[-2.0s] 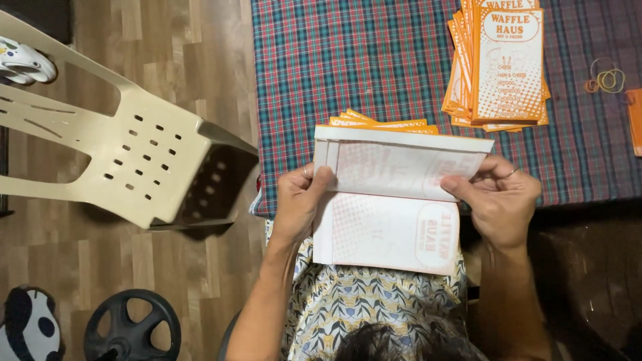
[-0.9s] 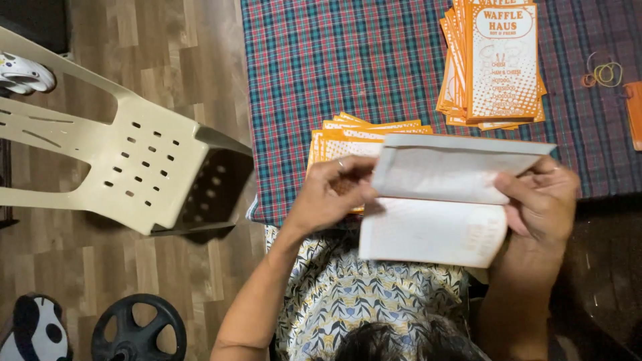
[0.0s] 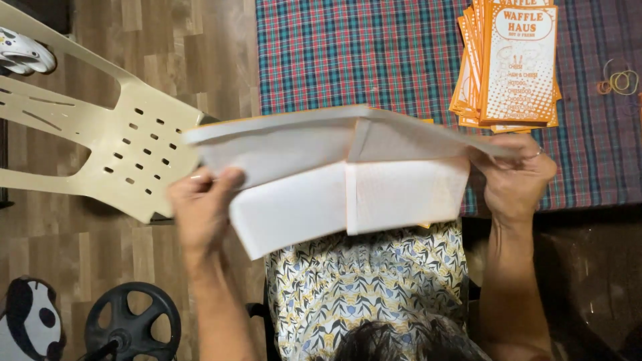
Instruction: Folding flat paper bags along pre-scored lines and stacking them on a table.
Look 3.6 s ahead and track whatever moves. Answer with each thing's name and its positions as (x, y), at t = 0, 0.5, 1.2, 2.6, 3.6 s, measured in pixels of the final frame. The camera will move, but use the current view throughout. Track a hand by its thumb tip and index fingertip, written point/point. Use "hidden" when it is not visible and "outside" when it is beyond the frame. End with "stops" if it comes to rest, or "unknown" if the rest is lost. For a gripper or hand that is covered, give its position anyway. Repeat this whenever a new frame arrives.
orange and white paper bag: (283, 175) (309, 156) (384, 168) (364, 164) (364, 164)
orange and white paper bag bundle: (519, 65) (519, 65) (519, 65) (468, 73) (546, 129)
left hand: (239, 169)/(212, 200) (250, 155)/(240, 160) (348, 151)/(354, 146) (430, 142)/(435, 110) (459, 178)/(467, 154)
right hand: (466, 148)/(485, 142) (454, 154)/(446, 160) (505, 120)/(505, 109) (472, 146)/(495, 127) (551, 170)/(538, 172)

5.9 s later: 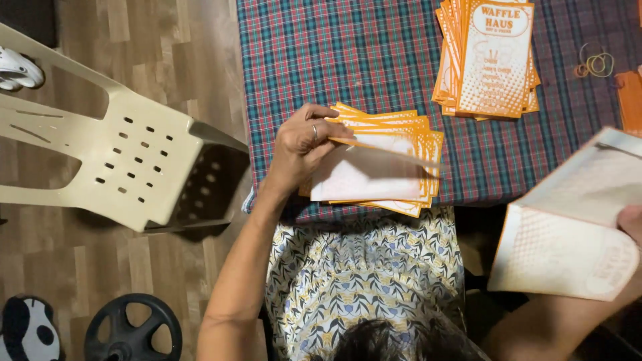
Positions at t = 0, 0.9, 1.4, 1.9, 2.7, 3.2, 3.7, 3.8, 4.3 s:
orange and white paper bag bundle: hidden (423, 187) (437, 190) (436, 188) (435, 187) (469, 190) (515, 201) (523, 203) (437, 189)
orange and white paper bag: (371, 168) (329, 145) (329, 145) hidden hidden hidden hidden hidden hidden
orange and white paper bag: hidden hidden (352, 192) (384, 174) (342, 136) (342, 136) hidden hidden hidden
orange and white paper bag: hidden hidden hidden hidden hidden (378, 183) (378, 161) (373, 157) (346, 141)
left hand: (345, 140)/(349, 136) (383, 178)/(374, 182) (355, 158)/(338, 189) (350, 149)/(351, 146) (394, 173)/(379, 182) (376, 154)/(358, 175) (341, 152)/(348, 146) (345, 149)/(354, 134) (399, 182)/(382, 187)

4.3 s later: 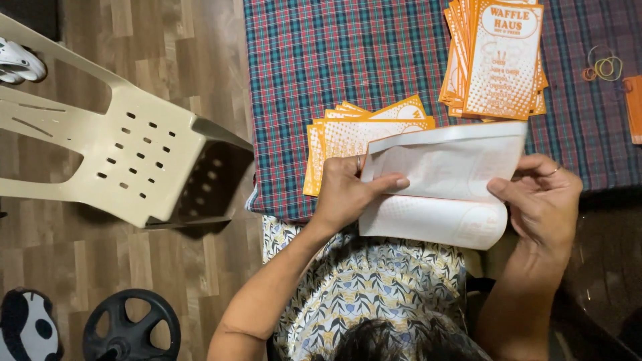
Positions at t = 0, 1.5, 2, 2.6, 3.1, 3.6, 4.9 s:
orange and white paper bag bundle: (441, 188) (407, 187) (526, 206) (455, 186) (398, 157) (395, 164) (395, 164)
orange and white paper bag: hidden (330, 200) (393, 164) (377, 150) hidden hidden hidden
orange and white paper bag bundle: (504, 60) (504, 60) (504, 60) (504, 60) (504, 60) (511, 60) (522, 148)
left hand: (403, 180)/(387, 185) (367, 171)/(356, 162) (355, 128)/(358, 123) (381, 162)/(386, 132) (345, 146)/(358, 138) (370, 151)/(390, 136) (468, 124)/(460, 131)
right hand: (492, 182)/(512, 166) (451, 171)/(470, 152) (589, 198)/(608, 191) (515, 163)/(531, 157) (503, 110)/(510, 91) (524, 113)/(517, 102) (593, 154)/(628, 125)

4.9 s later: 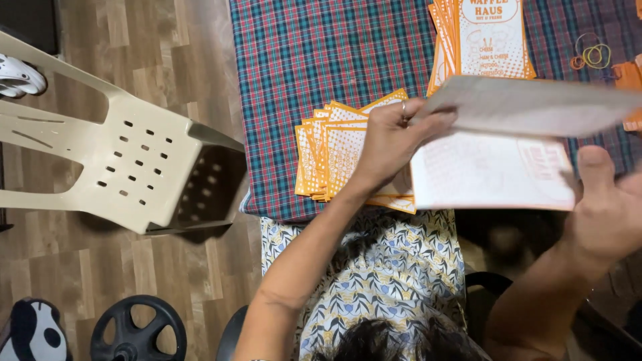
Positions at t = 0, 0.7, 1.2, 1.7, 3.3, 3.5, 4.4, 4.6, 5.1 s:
orange and white paper bag bundle: (502, 140) (441, 177) (479, 173) hidden (552, 205) (488, 186) (472, 179) (541, 193) (500, 195)
orange and white paper bag: hidden hidden (375, 161) (377, 146) hidden hidden hidden hidden hidden
orange and white paper bag: hidden hidden hidden hidden hidden hidden (377, 179) (387, 167) (373, 150)
left hand: (451, 119)/(444, 126) (404, 162)/(394, 152) (355, 122)/(360, 142) (325, 141)/(339, 137) (328, 148)/(336, 144) (367, 150)/(363, 130) (373, 153)/(356, 175) (337, 137)/(343, 138) (299, 165)/(345, 147)
right hand: (579, 145)/(612, 114) (494, 165)/(517, 152) (538, 154)/(564, 148) unknown

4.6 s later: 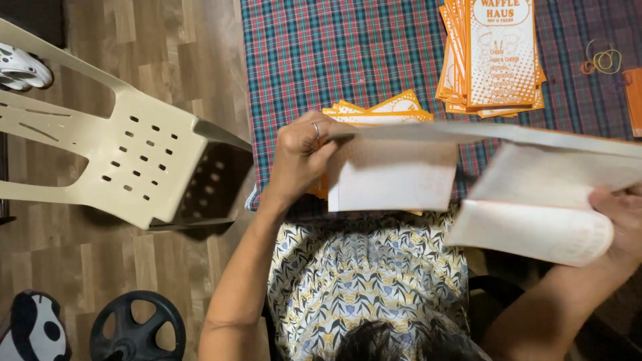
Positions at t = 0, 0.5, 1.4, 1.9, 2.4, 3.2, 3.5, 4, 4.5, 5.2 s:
orange and white paper bag bundle: (547, 199) (506, 200) (459, 187) (565, 208) (460, 185) (498, 178) (560, 215) (389, 150) (369, 147) (369, 147)
orange and white paper bag: (393, 168) (379, 152) (347, 135) hidden hidden hidden hidden hidden hidden hidden
orange and white paper bag: hidden hidden (374, 191) (392, 146) (357, 139) hidden hidden hidden hidden hidden
orange and white paper bag: hidden hidden hidden hidden hidden (385, 152) (389, 163) (360, 186) hidden hidden
orange and white paper bag bundle: (503, 52) (503, 52) (503, 52) (503, 52) (503, 52) (503, 52) (503, 52) (503, 52) (503, 52) (453, 87)
left hand: (344, 137)/(350, 139) (305, 164)/(352, 148) (390, 172)/(370, 184) (330, 138)/(331, 145) (407, 190)/(398, 182) (359, 139)/(348, 151) (334, 151)/(349, 153) (291, 117)/(305, 100) (387, 191)/(381, 151) (475, 163)/(437, 89)
right hand: (569, 178)/(590, 156) (545, 176)/(556, 158) (505, 174)/(528, 166) (588, 188)/(606, 172) (504, 174)/(519, 158) (551, 184)/(572, 171) (609, 192)/(616, 184) (437, 154)/(440, 146) (493, 116)/(500, 82) (483, 148)/(481, 131)

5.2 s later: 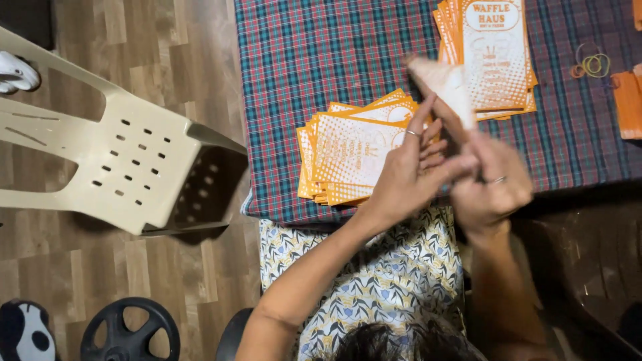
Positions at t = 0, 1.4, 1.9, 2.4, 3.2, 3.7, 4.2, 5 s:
orange and white paper bag bundle: (446, 92) (464, 187) (470, 184) (446, 197) (534, 205) (541, 202) (445, 191) (541, 204)
orange and white paper bag: hidden hidden hidden hidden (404, 166) (375, 152) (347, 138) hidden
left hand: (469, 167)/(431, 94) (454, 170)/(461, 161) (417, 168)/(417, 160) (401, 176)/(395, 169) (357, 127)/(364, 129) (329, 155)/(343, 139) (402, 176)/(381, 190) (353, 139)/(350, 138)
right hand: (476, 152)/(474, 135) (487, 197)/(474, 203) (526, 171)/(544, 166) (505, 178)/(539, 146) (601, 186)/(603, 202) (588, 180)/(593, 155) (492, 168)/(506, 159) (588, 190)/(605, 169)

